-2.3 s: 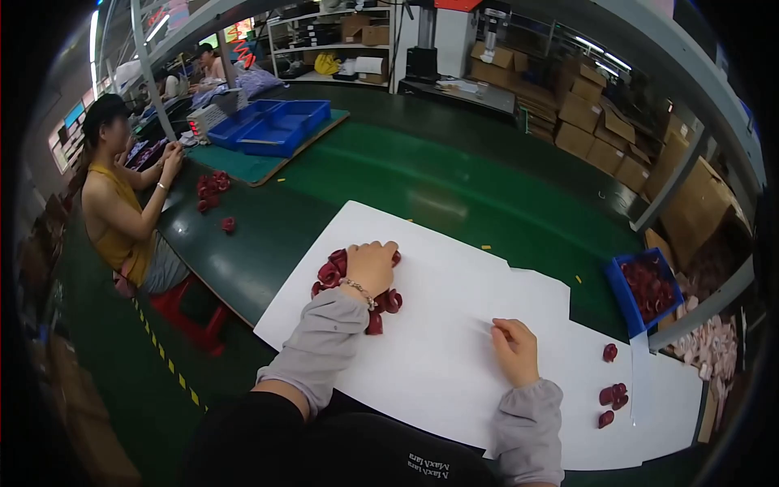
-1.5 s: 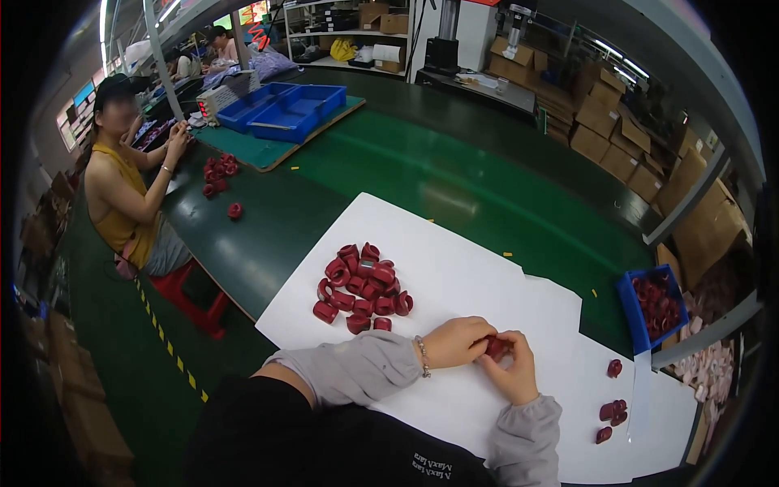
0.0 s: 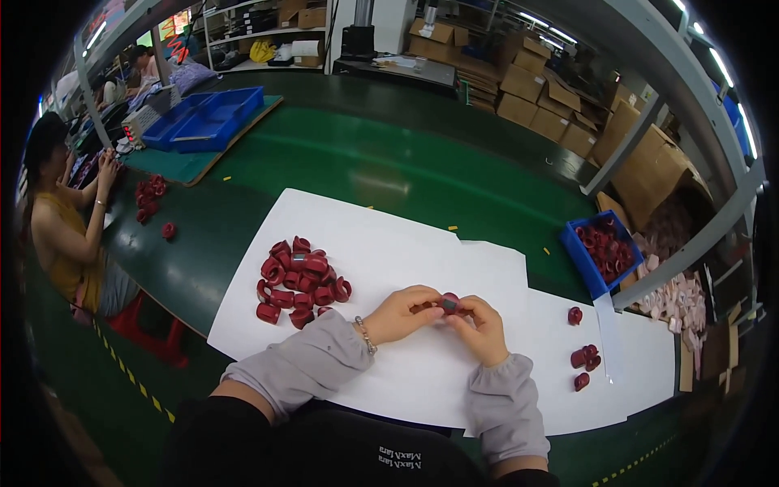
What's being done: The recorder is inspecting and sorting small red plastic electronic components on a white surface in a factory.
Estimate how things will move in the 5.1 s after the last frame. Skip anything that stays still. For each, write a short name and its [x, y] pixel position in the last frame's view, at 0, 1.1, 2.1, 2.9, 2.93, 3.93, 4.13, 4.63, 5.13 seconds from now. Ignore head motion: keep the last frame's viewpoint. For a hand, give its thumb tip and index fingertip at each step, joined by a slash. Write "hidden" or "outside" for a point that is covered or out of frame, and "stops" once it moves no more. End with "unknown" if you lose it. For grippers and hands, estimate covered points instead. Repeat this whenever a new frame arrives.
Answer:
left hand: [438, 313]/[444, 304] [433, 320]/[445, 310] [429, 302]/[442, 314] [438, 313]/[451, 315] [439, 313]/[451, 315] [442, 314]/[449, 321] stops

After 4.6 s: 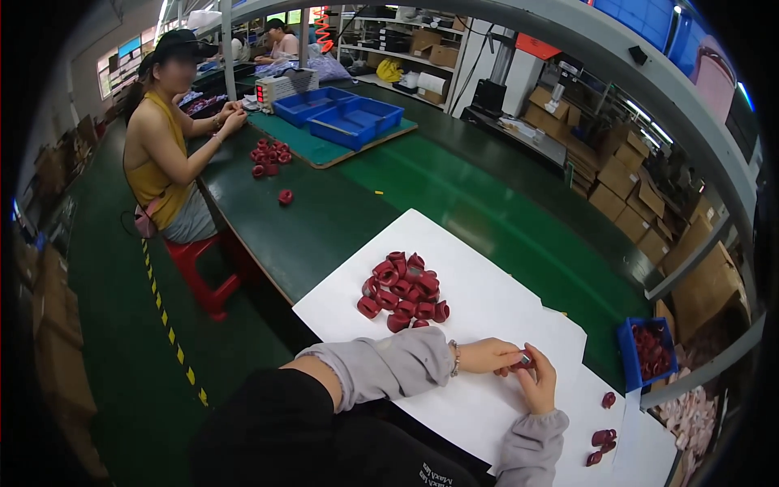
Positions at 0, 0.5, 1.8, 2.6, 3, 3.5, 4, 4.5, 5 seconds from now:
left hand: [521, 357]/[516, 369] [519, 360]/[511, 372] [522, 361]/[516, 373] [516, 366]/[515, 371] [514, 369]/[518, 368] [510, 361]/[515, 361] stops

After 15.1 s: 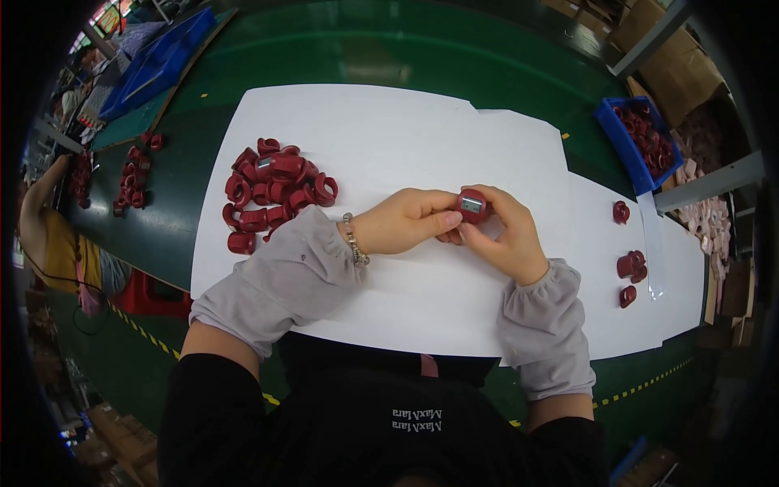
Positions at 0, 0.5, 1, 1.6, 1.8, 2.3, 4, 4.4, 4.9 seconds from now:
left hand: [458, 214]/[470, 219] [458, 220]/[468, 221] [457, 222]/[472, 213] [459, 223]/[474, 217] [454, 220]/[470, 209] [344, 198]/[341, 178] [459, 212]/[474, 201] stops
right hand: [466, 227]/[467, 193] [467, 233]/[466, 186] [474, 227]/[469, 188] [478, 227]/[473, 194] [490, 207]/[480, 182] [586, 182]/[569, 157] [475, 217]/[470, 176] [510, 182]/[486, 177] [473, 216]/[469, 175]

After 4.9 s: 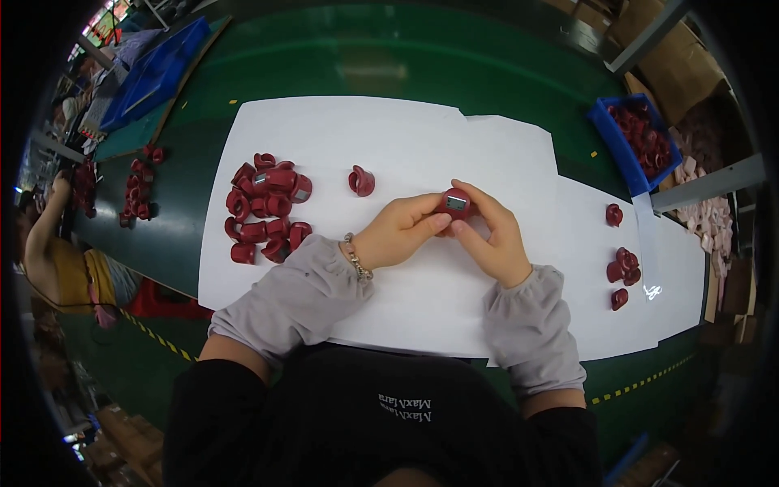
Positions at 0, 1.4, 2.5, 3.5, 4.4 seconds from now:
right hand: [459, 225]/[455, 185] [464, 228]/[460, 197] [465, 228]/[461, 195] [456, 231]/[458, 196] [450, 233]/[453, 201]

